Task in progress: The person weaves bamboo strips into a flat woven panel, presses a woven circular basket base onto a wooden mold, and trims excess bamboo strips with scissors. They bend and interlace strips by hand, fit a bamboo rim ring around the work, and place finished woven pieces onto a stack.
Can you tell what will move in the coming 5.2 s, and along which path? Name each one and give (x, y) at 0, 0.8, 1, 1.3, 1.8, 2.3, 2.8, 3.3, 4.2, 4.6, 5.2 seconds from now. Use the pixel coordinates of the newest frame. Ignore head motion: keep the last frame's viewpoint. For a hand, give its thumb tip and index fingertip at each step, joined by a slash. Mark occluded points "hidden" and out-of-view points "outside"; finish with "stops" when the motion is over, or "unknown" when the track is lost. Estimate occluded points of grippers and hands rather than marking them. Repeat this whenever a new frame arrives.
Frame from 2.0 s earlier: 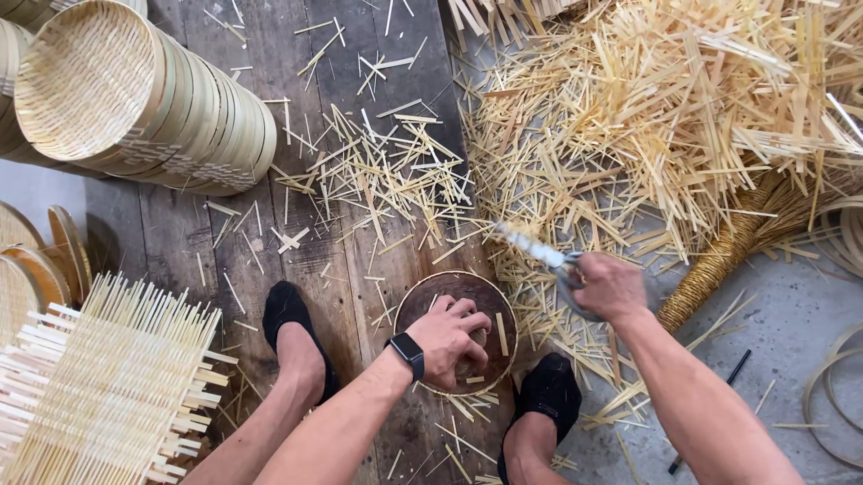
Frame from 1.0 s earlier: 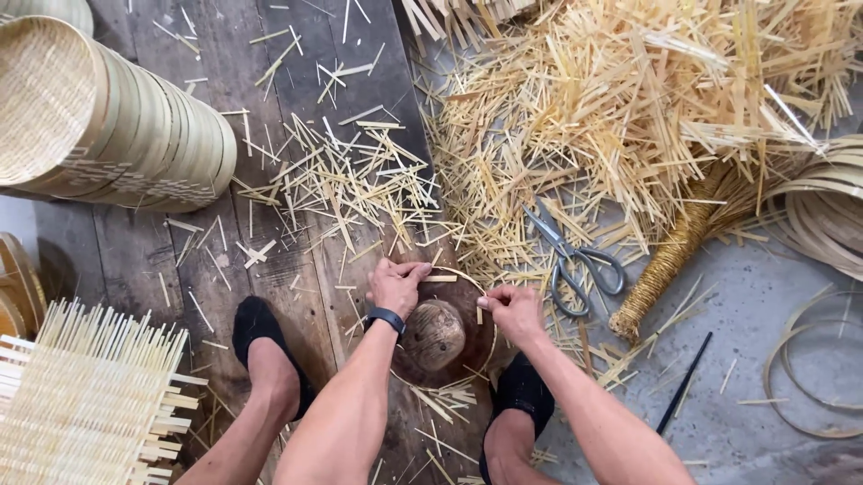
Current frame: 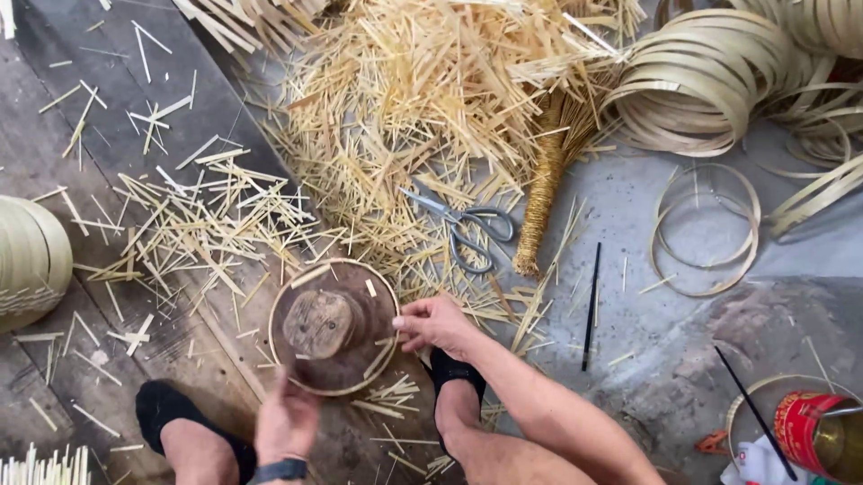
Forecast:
round dark wooden mold: (333, 326) (317, 326) (313, 320) (389, 280) (441, 249) (458, 254) (464, 250) (400, 292) (326, 335) hidden hidden
round woven bamboo tray: (333, 326) (272, 329) (262, 319) (280, 361) (252, 326) outside outside outside stops
woven bamboo panel: (43, 469) (43, 469) (43, 469) (43, 469) (43, 469) (43, 469) (43, 469) (43, 469) (43, 469) (240, 412) (319, 354)
left hand: (289, 374)/(294, 364) (275, 364)/(270, 343) (266, 347)/(265, 323) (220, 355)/(247, 369) (325, 374)/(318, 344) outside outside (260, 340)/(273, 323) outside (306, 449)/(315, 435) (344, 437)/(328, 358)
right hand: (398, 321)/(397, 319) (316, 367)/(349, 289) (319, 355)/(350, 295) (390, 307)/(401, 259) (434, 274)/(442, 220) (449, 274)/(461, 218) (458, 270)/(468, 222) (413, 278)/(411, 236) (402, 336)/(400, 345) (391, 299)/(360, 325) (383, 329)/(379, 315)

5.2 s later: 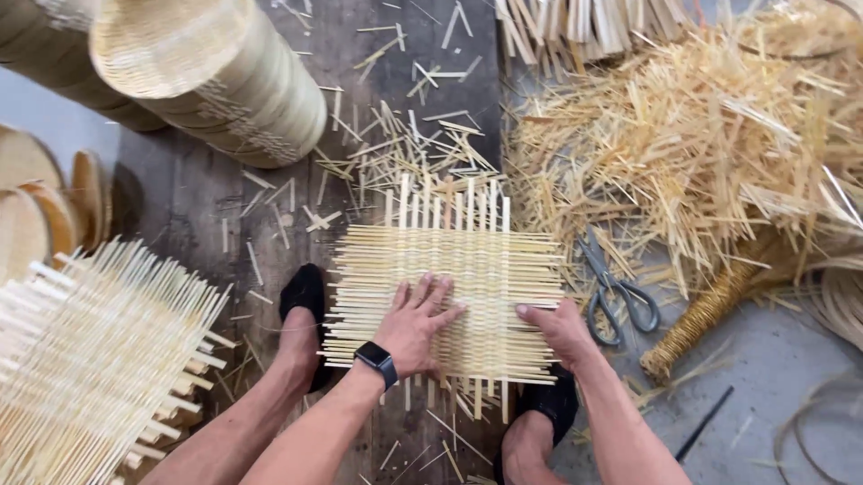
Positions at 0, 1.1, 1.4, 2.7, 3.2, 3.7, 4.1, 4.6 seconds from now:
woven bamboo panel: (445, 296) (437, 268) (440, 271) (431, 306) stops
bamboo rim ring: hidden hidden hidden (668, 341) (501, 287) (532, 472) (524, 307) (497, 292)
bundle of coiled bamboo rings: hidden outside (789, 427) (781, 426) stops
left hand: (438, 374)/(465, 305) (440, 358)/(469, 289) (447, 358)/(476, 285) (513, 270)/(547, 266) (485, 278)/(498, 279) (466, 260)/(472, 348) (399, 241)/(427, 260) (402, 240)/(414, 259)
right hand: (518, 313)/(515, 299) outside outside/(822, 481) outside/(851, 357) (510, 339)/(532, 283) (493, 346)/(479, 334) (660, 275)/(617, 284) (616, 286)/(588, 284)

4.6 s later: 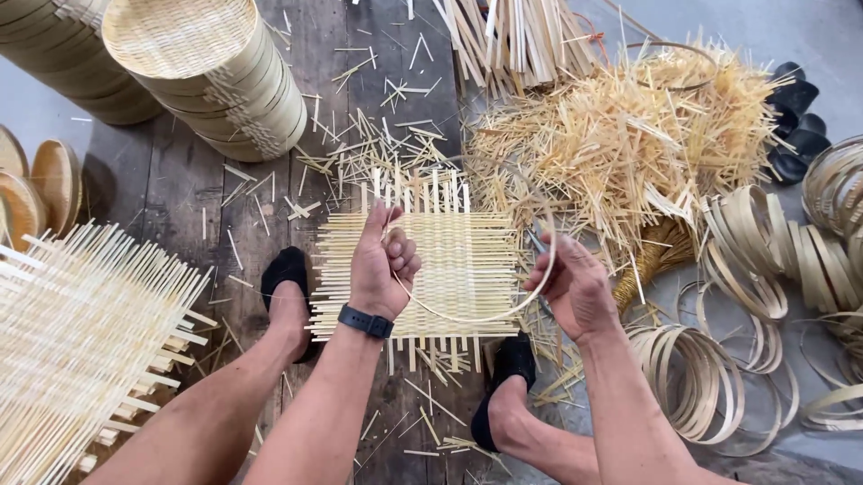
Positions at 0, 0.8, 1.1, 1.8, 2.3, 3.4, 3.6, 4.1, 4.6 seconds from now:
woven bamboo panel: (421, 272) (421, 272) (421, 272) (421, 272) (410, 239) (407, 179) (406, 191) (401, 185) (401, 207)
bamboo rim ring: (471, 249) (410, 279) (410, 279) (416, 271) (414, 266) (407, 225) (407, 235) (402, 228) (402, 239)
left hand: (388, 207)/(398, 224) (353, 273)/(347, 274) (354, 271)/(350, 272) (362, 277)/(356, 276) (384, 234)/(378, 223) (404, 180)/(401, 185) (405, 171)/(400, 183) (375, 161)/(372, 164) (363, 193)/(357, 224)
right hand: (563, 237)/(540, 241) (464, 272)/(468, 260) (461, 269)/(468, 262) (470, 271)/(477, 264) (417, 278)/(429, 240) (412, 177)/(411, 162) (417, 178)/(413, 187) (389, 163)/(400, 186) (405, 166)/(414, 160)

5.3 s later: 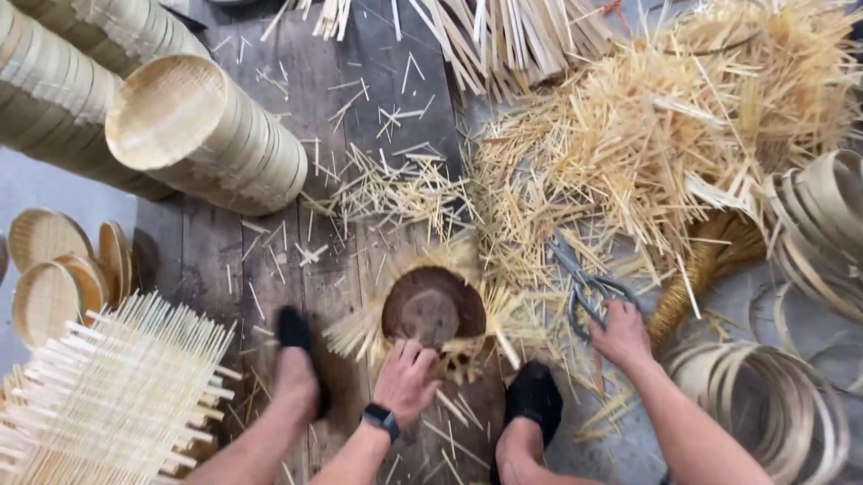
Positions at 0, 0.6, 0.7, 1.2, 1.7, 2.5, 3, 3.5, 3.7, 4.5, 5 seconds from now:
metal scissors: (585, 283) (576, 321) (579, 313) (578, 328) (518, 321) (512, 297) (523, 296) (523, 293) (510, 294) stops
woven bamboo panel: (429, 313) (426, 297) (432, 295) (436, 299) (433, 305) (437, 301) (440, 306) (438, 302) (438, 307) (434, 315) (430, 314)
bamboo rim ring: hidden hidden hidden hidden hidden hidden (448, 307) (445, 307) (444, 312) (438, 319) (434, 318)
left hand: (433, 374)/(429, 353) (458, 322)/(439, 268) (462, 321)/(434, 268) (476, 316)/(425, 268) (471, 306)/(421, 271) (468, 326)/(445, 273) (453, 345)/(463, 290) (471, 338)/(429, 276) (459, 341)/(445, 277) (423, 353)/(461, 304) (448, 346)/(447, 292)
right hand: (591, 326)/(607, 307) (566, 343)/(573, 343) (551, 329)/(556, 335) (550, 344)/(563, 357) (531, 337)/(545, 328) (538, 307)/(545, 300) (546, 305)/(554, 300) (540, 307)/(545, 292) (544, 307)/(541, 289) (536, 309)/(538, 303) (511, 318)/(533, 289)

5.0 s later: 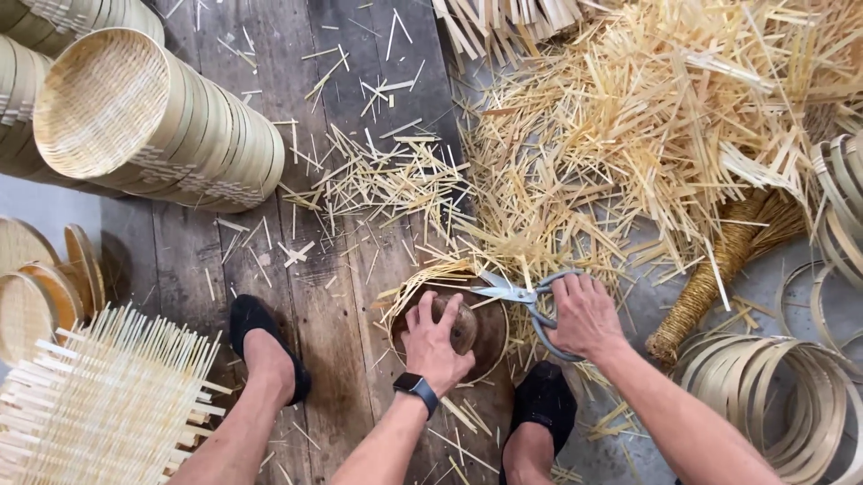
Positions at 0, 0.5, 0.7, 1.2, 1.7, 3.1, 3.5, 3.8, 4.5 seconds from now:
metal scissors: (529, 299) (522, 295) (521, 296) (526, 296) (512, 283) (591, 265) (612, 279) stops
round dark wooden mold: (450, 330) (450, 332) (447, 333) (443, 331) (444, 329) (443, 333) (449, 350) (455, 350) (463, 339)
woven bamboo panel: (446, 325) (449, 330) (447, 330) (443, 331) (444, 329) (443, 333) (449, 347) (455, 348) (463, 339)
bamboo rim ring: (450, 329) (450, 332) (447, 333) (443, 331) (444, 329) (443, 333) (449, 347) (455, 348) (463, 339)
left hand: (468, 358)/(463, 299) (475, 349)/(441, 291) (467, 353)/(442, 292) (456, 368)/(453, 303) (456, 368)/(467, 310) (454, 372)/(470, 320) (449, 286)/(438, 282) (469, 288)/(453, 290) (410, 322)/(409, 322)
right hand: (537, 320)/(560, 286) (543, 311)/(555, 286) (555, 309)/(558, 295) (542, 307)/(556, 292) (543, 306)/(551, 275) (579, 275)/(596, 287) (534, 329)/(547, 313) (503, 331)/(511, 333) (514, 332)/(514, 332)

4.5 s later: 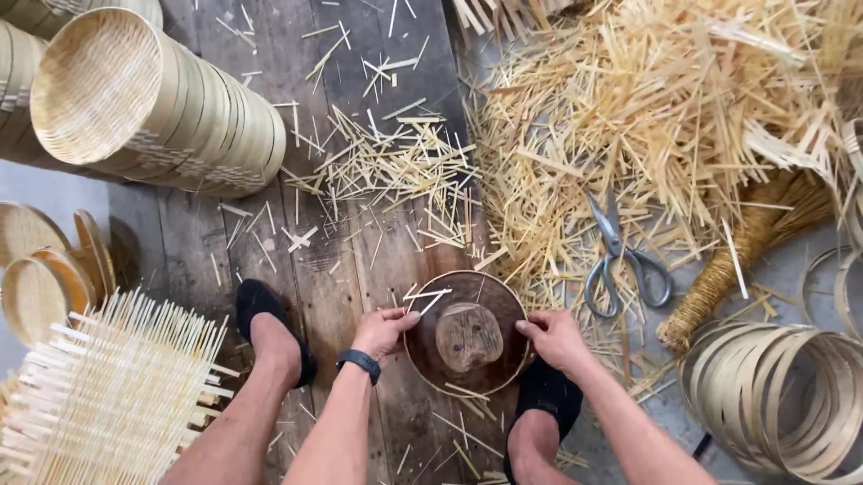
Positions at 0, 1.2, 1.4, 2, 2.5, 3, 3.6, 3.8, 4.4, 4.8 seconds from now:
round dark wooden mold: (467, 334) (447, 315) (467, 308) (560, 310) (608, 286) (619, 289) (623, 287) (626, 285) (627, 283) (486, 290)
woven bamboo panel: (467, 334) (447, 320) (450, 305) (396, 297) (424, 293) (100, 81) (102, 106) stops
bamboo rim ring: (467, 334) (447, 320) (450, 305) (396, 297) (424, 293) (100, 81) (102, 106) stops
left hand: (413, 317)/(412, 316) (410, 357)/(412, 346) (425, 359)/(418, 330) (327, 307)/(350, 304) (405, 361)/(421, 344) (127, 166)/(151, 152) (110, 172)/(120, 148) (104, 171)/(114, 147) (159, 177)/(136, 147) (396, 310)/(403, 294)
right hand: (518, 326)/(519, 327) (497, 349)/(507, 341) (468, 347)/(500, 302) (564, 341)/(583, 287) (577, 311)/(613, 255) (583, 313)/(619, 254) (588, 316)/(626, 255) (590, 315)/(628, 254) (593, 314)/(649, 253) (521, 310)/(516, 299)

